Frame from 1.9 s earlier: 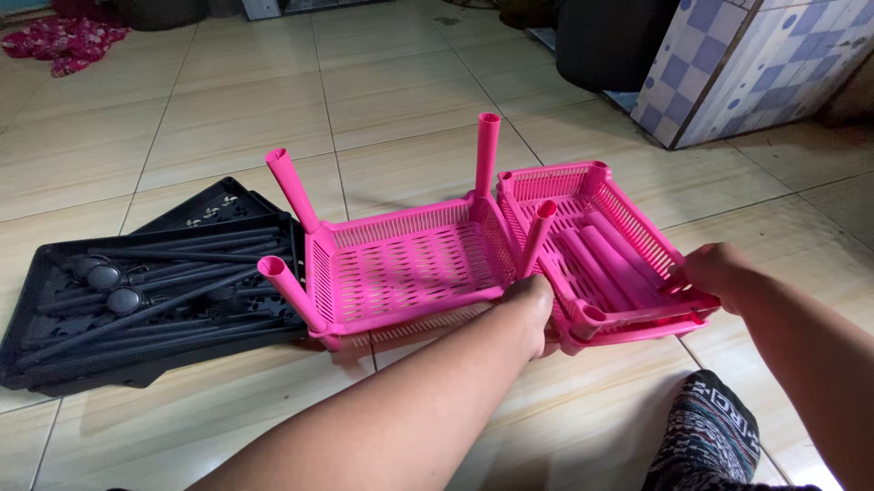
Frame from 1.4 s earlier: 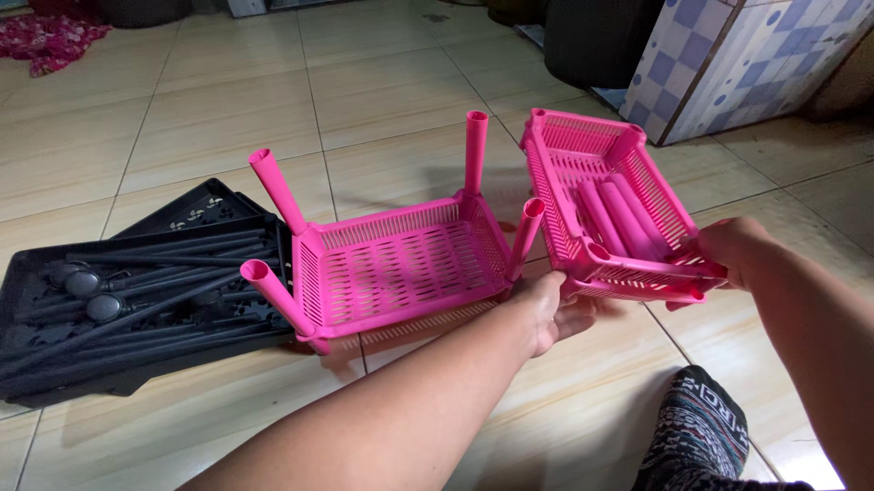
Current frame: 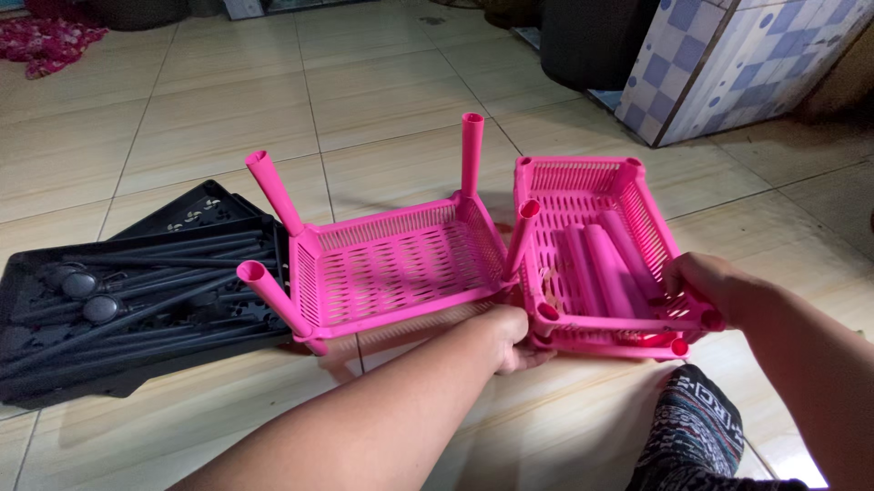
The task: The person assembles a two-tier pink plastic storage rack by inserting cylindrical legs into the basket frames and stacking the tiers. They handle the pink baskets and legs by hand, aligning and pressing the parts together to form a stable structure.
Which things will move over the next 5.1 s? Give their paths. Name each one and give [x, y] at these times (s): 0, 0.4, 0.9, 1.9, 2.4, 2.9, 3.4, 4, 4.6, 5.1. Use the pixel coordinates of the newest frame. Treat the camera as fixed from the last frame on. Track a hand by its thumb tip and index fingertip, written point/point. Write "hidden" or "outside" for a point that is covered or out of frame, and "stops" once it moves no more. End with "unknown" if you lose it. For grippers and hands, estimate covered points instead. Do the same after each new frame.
pink basket tray with brown stain: [604, 251] [600, 259] [603, 255] [686, 78] [476, 26] [348, 134] [353, 176] [361, 147] [350, 143] [254, 90]
pink basket tray: [608, 346] [603, 346] [614, 346] [676, 193] [500, 175] [427, 268] [456, 311] [444, 283] [427, 273] [276, 211]
bunch of pink tube legs: [609, 269] [608, 273] [607, 269] [688, 95] [464, 34] [366, 139] [390, 184] [379, 153] [373, 144] [293, 100]
left hand: [535, 322]/[553, 325] [520, 286]/[527, 299] [539, 287]/[547, 289] [471, 182]/[474, 192] outside [86, 87]/[155, 99] [96, 103]/[174, 107] [106, 84]/[205, 94] [164, 100]/[215, 111] [155, 139]/[199, 143]
right hand: [669, 289]/[664, 289] [662, 293]/[657, 297] [659, 284]/[652, 289] [752, 131]/[734, 129] [575, 40]/[571, 65] [453, 119]/[421, 122] [402, 115]/[408, 144] [404, 110]/[412, 119] [423, 103]/[403, 104] [345, 64]/[342, 96]

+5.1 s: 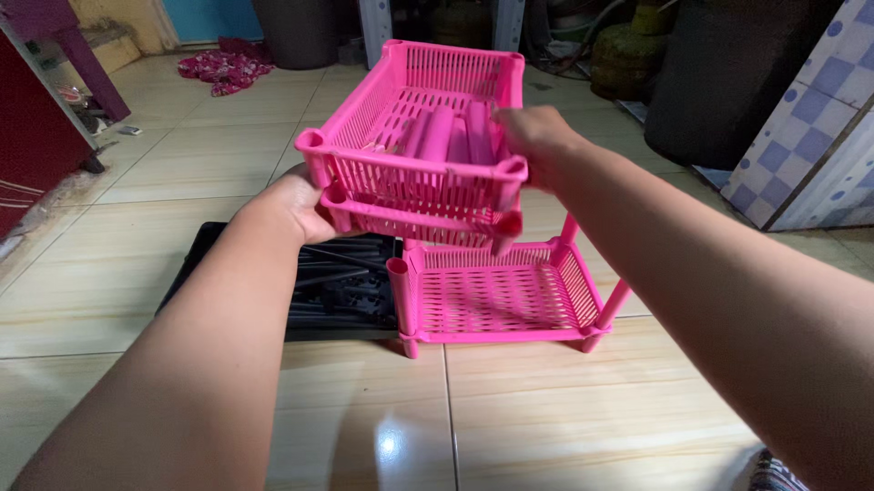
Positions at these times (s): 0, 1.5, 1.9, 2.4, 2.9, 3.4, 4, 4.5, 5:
pink basket tray with brown stain: [426, 125] [512, 103] [447, 82] [473, 87] [535, 98] [522, 100] [522, 84] [506, 85] [508, 88]
pink basket tray: [417, 221] [484, 155] [476, 181] [488, 174] [520, 158] [517, 164] [520, 153] stops
bunch of pink tube legs: [448, 136] hidden hidden hidden [483, 118] [473, 116] [469, 105] stops
left hand: [349, 152]/[374, 159] [598, 69]/[612, 15] [607, 111]/[607, 74] [584, 108]/[607, 60] [411, 121]/[398, 125] [391, 117]/[388, 114] [382, 98]/[381, 93] [371, 101]/[373, 98] [371, 103]/[372, 100]
right hand: [500, 114]/[488, 138] [530, 101]/[498, 121] [526, 125]/[495, 143] [540, 123]/[506, 143] [596, 85]/[576, 112] [589, 102]/[566, 125] [608, 93]/[594, 111] [638, 83]/[638, 84] [626, 84]/[655, 53]

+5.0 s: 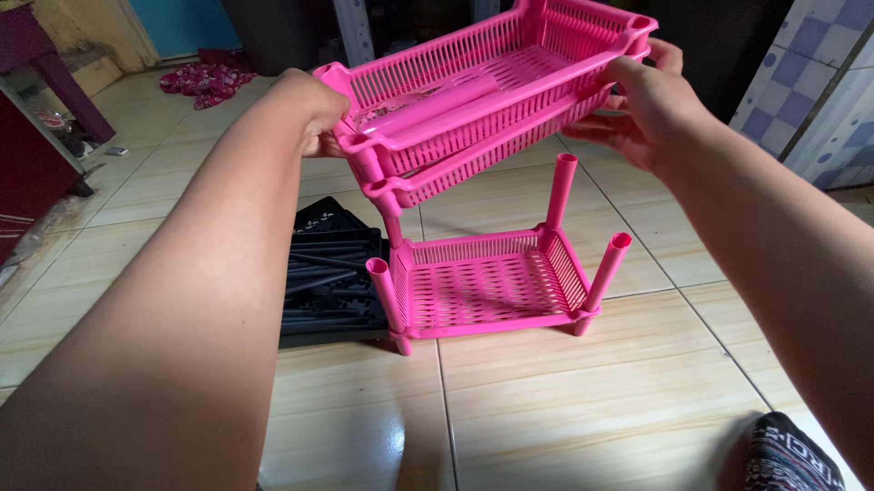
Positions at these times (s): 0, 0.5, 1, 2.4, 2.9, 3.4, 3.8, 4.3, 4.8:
pink basket tray with brown stain: [481, 85] [479, 92] [476, 78] [478, 147] [484, 142] [438, 68] [407, 71] [473, 123] [514, 160]
pink basket tray: [492, 147] [490, 152] [477, 153] [478, 226] [484, 229] [520, 157] [679, 141] [642, 272] [642, 272]
bunch of pink tube legs: [437, 105] [433, 108] [414, 101] [416, 164] [423, 162] [397, 90] [373, 93] [426, 149] [458, 172]
left hand: [346, 109]/[347, 107] [337, 107]/[328, 107] [323, 91]/[313, 109] [328, 146]/[325, 157] [332, 147]/[332, 158] [295, 94]/[296, 105] [284, 97]/[260, 95] [343, 139]/[340, 146] [380, 155]/[374, 158]
right hand: [598, 72]/[627, 37] [598, 91]/[615, 40] [596, 95]/[587, 85] [606, 86]/[596, 76] [619, 117]/[599, 67] [651, 100]/[637, 97] [716, 99]/[706, 92] [677, 92]/[680, 84] [521, 164]/[481, 93]

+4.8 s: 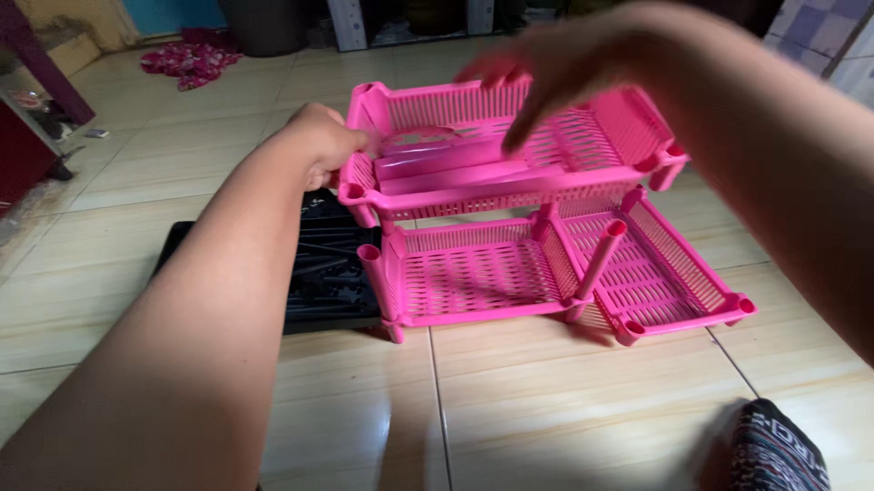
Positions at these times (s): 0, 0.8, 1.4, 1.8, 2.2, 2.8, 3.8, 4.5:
pink basket tray with brown stain: [505, 150] [473, 122] [465, 127] [492, 160] [500, 173] [493, 187] [497, 193] [505, 191]
bunch of pink tube legs: [448, 161] [587, 248] [646, 285] [634, 275] stops
left hand: [367, 143]/[362, 145] [334, 134]/[328, 134] [335, 137]/[329, 140] [370, 152]/[360, 156] [372, 159]/[363, 169] [376, 174]/[367, 186] [368, 139]/[393, 165] [363, 141]/[385, 177]

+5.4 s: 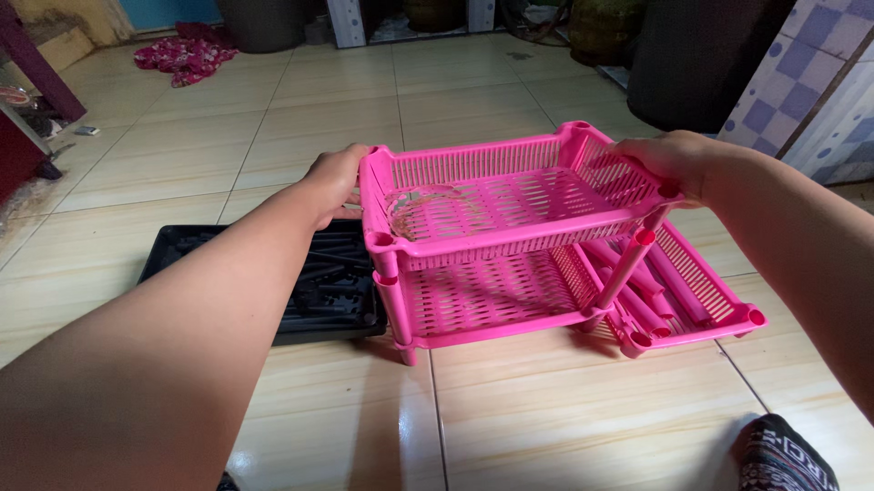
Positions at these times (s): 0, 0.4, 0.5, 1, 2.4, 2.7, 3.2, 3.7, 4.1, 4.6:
pink basket tray with brown stain: [508, 195] [512, 196] [512, 196] [510, 195] [493, 205] [483, 186] [484, 180] [482, 170] stops
pink rack base with four legs: [492, 296] [493, 297] [493, 297] [494, 297] [483, 297] [480, 278] [480, 276] [477, 268] stops
left hand: [367, 147]/[384, 165] [372, 149]/[382, 174] [367, 148]/[378, 173] [354, 163]/[372, 178] [359, 144]/[390, 156] [316, 173]/[340, 209] [347, 181]/[381, 213] [360, 193]/[386, 212] [361, 197]/[386, 218] [360, 198]/[391, 226]
right hand: [616, 144]/[610, 171] [616, 145]/[610, 170] [617, 145]/[610, 170] [612, 144]/[604, 169] [633, 176]/[621, 222] [644, 171]/[614, 196] [633, 173]/[600, 203] [618, 167]/[576, 208] stops

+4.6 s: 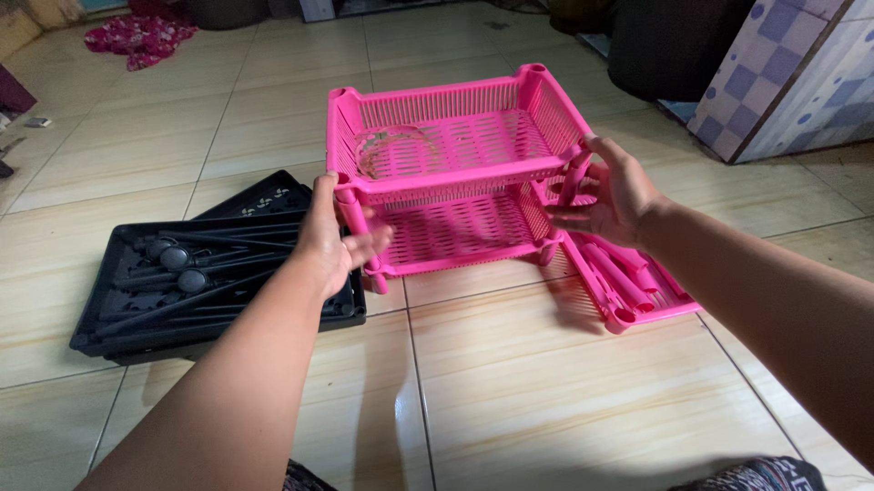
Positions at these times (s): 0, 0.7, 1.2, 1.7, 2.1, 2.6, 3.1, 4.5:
pink basket tray with brown stain: [453, 139] [470, 140] [450, 146] [448, 148] [457, 131] outside hidden outside
pink rack base with four legs: [453, 232] [468, 227] [445, 235] [440, 237] [461, 230] [420, 186] outside [506, 194]
left hand: [330, 170]/[365, 199] [456, 137]/[454, 126] [573, 178]/[566, 168] [571, 173]/[565, 161] [312, 124]/[289, 141] outside/[235, 60] unknown
right hand: [590, 133]/[555, 174] [564, 200]/[552, 195] [560, 212]/[553, 209] [553, 206]/[552, 201] [560, 184]/[564, 187] [639, 57]/[620, 77] outside [717, 101]/[709, 105]

